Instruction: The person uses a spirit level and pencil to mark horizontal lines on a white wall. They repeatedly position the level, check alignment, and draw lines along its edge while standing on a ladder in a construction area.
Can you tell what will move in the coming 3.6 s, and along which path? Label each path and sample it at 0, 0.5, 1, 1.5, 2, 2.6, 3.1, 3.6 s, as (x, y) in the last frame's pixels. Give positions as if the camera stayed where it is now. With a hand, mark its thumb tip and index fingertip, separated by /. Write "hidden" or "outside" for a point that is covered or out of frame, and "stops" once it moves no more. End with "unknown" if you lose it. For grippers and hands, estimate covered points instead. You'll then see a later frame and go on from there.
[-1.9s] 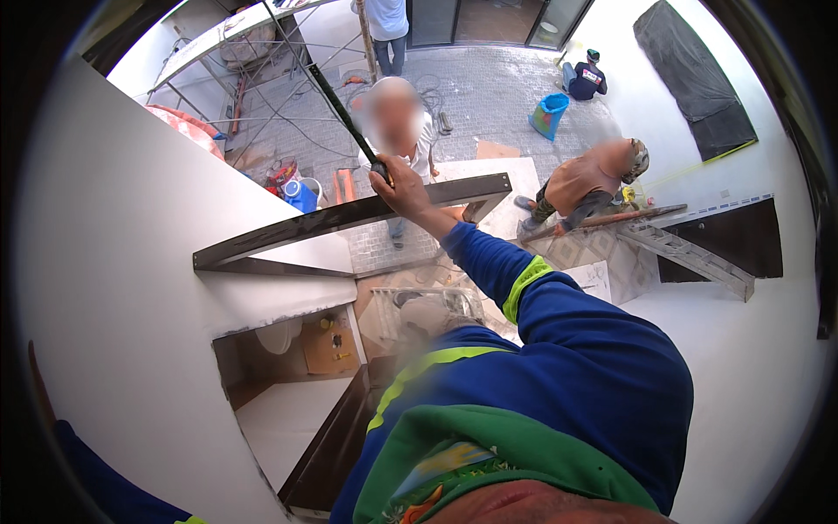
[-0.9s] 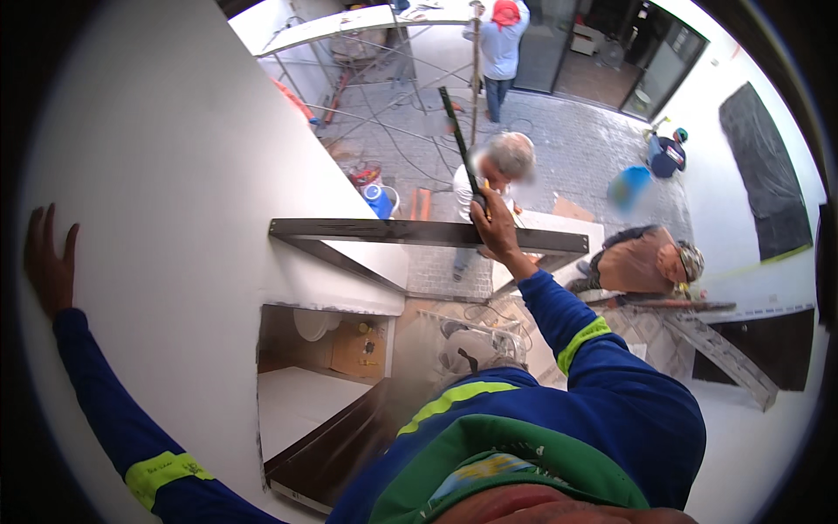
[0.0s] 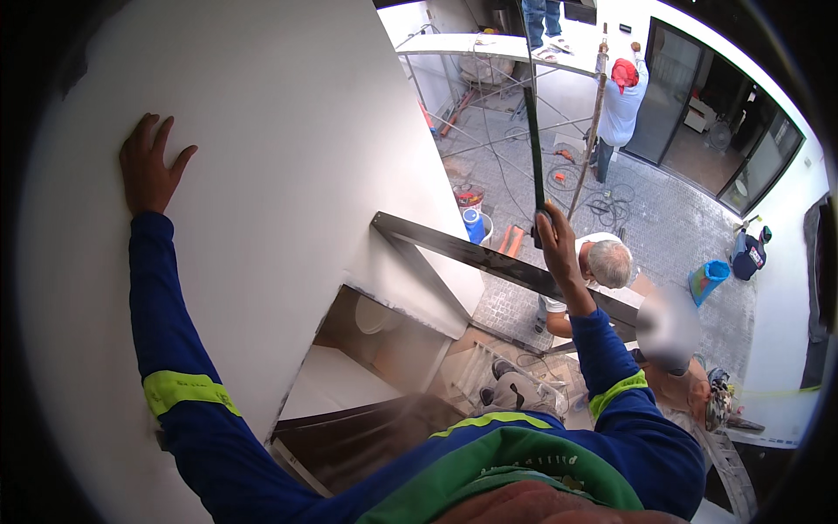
black tape measure with green blade: (540, 232) (401, 76) (382, 107) (421, 342) (465, 307) (480, 354) (491, 352) (513, 359)
left hand: (185, 142)/(166, 115) (189, 146)/(168, 118) (185, 149)/(167, 119) (173, 150)/(161, 120) (416, 288)/(400, 263) (454, 339)/(455, 337) (466, 336)/(466, 336) (502, 353)/(504, 352)
right hand: (540, 219)/(541, 207) (401, 51)/(398, 66) (380, 85)/(380, 94) (414, 348)/(412, 333) (458, 319)/(458, 295) (472, 359)/(471, 344) (490, 357)/(484, 354) (513, 364)/(511, 358)

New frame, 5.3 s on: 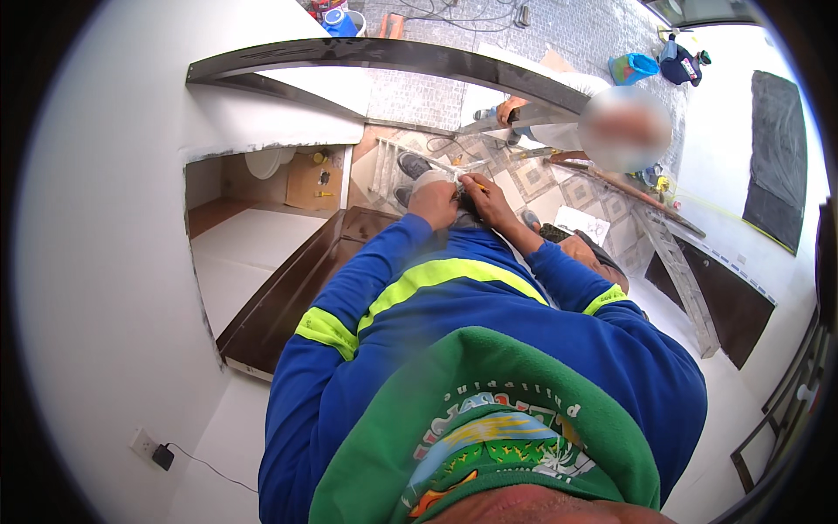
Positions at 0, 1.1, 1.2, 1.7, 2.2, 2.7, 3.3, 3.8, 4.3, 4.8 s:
yellow pencil: (479, 187) (465, 163) (466, 161) (465, 164) (464, 161) (465, 168) (466, 165) hidden hidden hidden
right hand: (463, 185)/(458, 182) (471, 166)/(464, 175) (469, 165)/(461, 176) (475, 170)/(465, 175) (466, 167)/(456, 184) (471, 176)/(460, 180) (468, 167)/(457, 182) (473, 173)/(461, 179) (470, 174)/(460, 184) (481, 164)/(467, 176)

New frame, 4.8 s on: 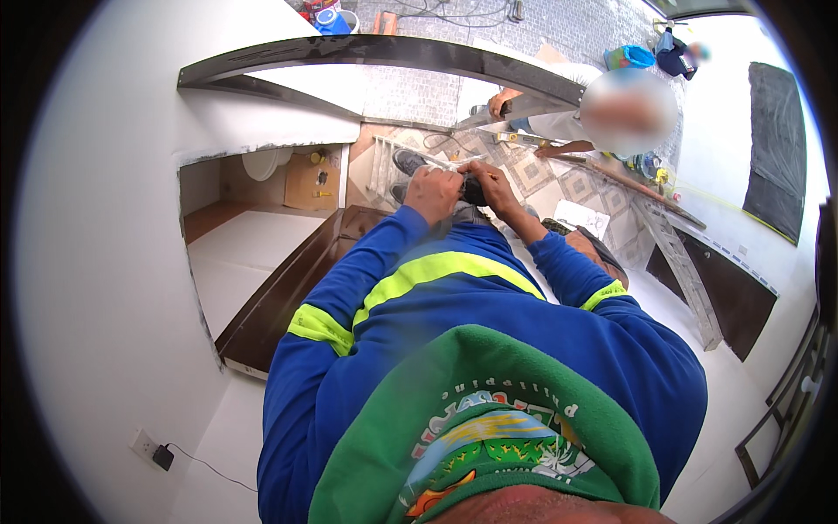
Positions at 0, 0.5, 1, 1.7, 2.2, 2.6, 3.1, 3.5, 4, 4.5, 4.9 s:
black tape measure with green blade: (471, 190) (470, 194) (474, 191) (484, 219) stops
yellow pencil: hidden hidden (472, 181) (426, 60) (453, 9) (460, 7) (463, 14) (459, 12) (457, 13) stops
left hand: (457, 191)/(455, 187) (458, 190)/(457, 186) (458, 199)/(453, 187) (123, 200)/(112, 199) unknown
right hand: (473, 162)/(460, 174) (460, 169)/(453, 183) (467, 181)/(470, 179) (423, 98)/(417, 80) (449, 43)/(438, 26) (448, 37)/(445, 19) (442, 39)/(448, 22) (439, 39)/(446, 23) (434, 39)/(445, 24) (433, 38)/(446, 23) (422, 43)/(442, 21)

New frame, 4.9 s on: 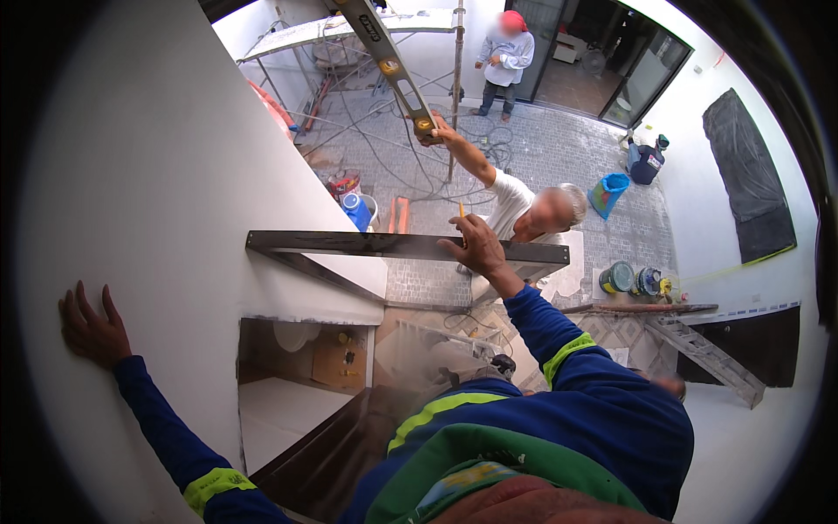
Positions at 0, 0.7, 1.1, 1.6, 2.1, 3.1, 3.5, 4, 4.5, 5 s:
yellow pencil: (462, 216) (444, 51) (407, 45) (403, 47) (496, 74) (366, 48) (282, 48) (409, 201) stops
silver and yellow Stanley spirit level: (389, 67) (377, 41) (378, 32) (369, 36) (480, 46) (276, 171) (238, 166) (210, 35) (129, 94) (97, 101)
left hand: (97, 285)/(75, 278) (102, 286)/(78, 280) (103, 290)/(78, 283) (103, 291)/(79, 283) (103, 287)/(79, 280) (163, 275)/(122, 230) (135, 292)/(120, 239) (133, 199)/(97, 152) (98, 232)/(67, 205) unknown
right hand: (442, 241)/(454, 221) (410, 84)/(430, 58) (395, 66)/(407, 59) (393, 71)/(401, 64) (480, 84)/(487, 81) (330, 165)/(328, 151) (290, 129)/(272, 83) (398, 241)/(401, 211) stops

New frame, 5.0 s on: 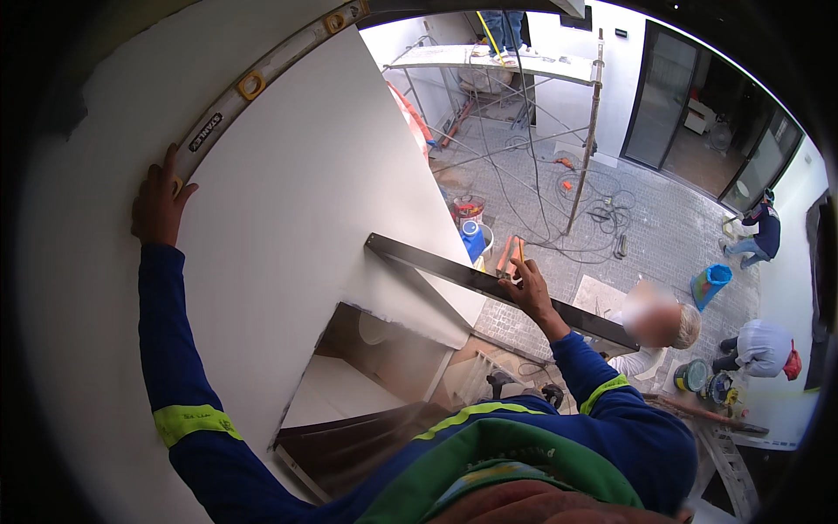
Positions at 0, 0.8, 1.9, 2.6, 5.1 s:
yellow pencil: (520, 252) (519, 255) (518, 259) (521, 258) (521, 268)
left hand: (190, 184)/(172, 144) (180, 164)/(160, 142) stops
right hand: (501, 284)/(512, 261) (500, 286)/(511, 263) (498, 289)/(509, 266) (499, 288)/(511, 265) (499, 301)/(513, 273)

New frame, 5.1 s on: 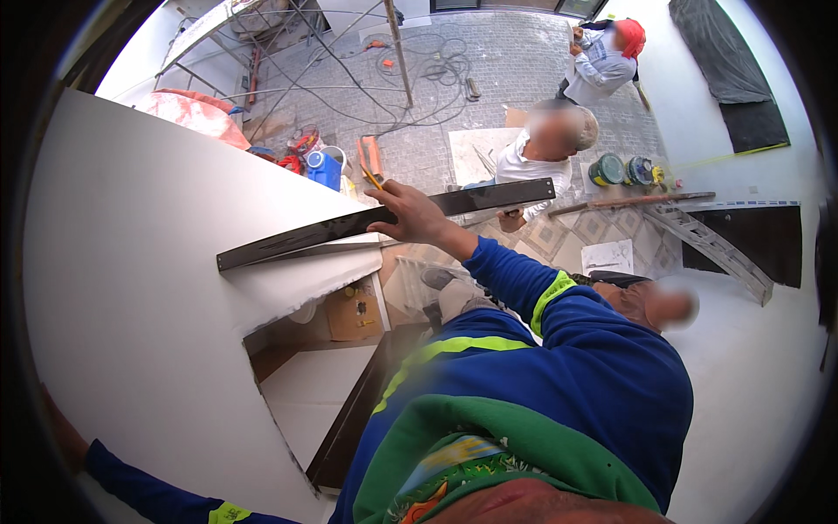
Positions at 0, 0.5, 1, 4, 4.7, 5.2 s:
yellow pencil: (373, 181) (373, 180) (373, 180) (74, 219) hidden hidden

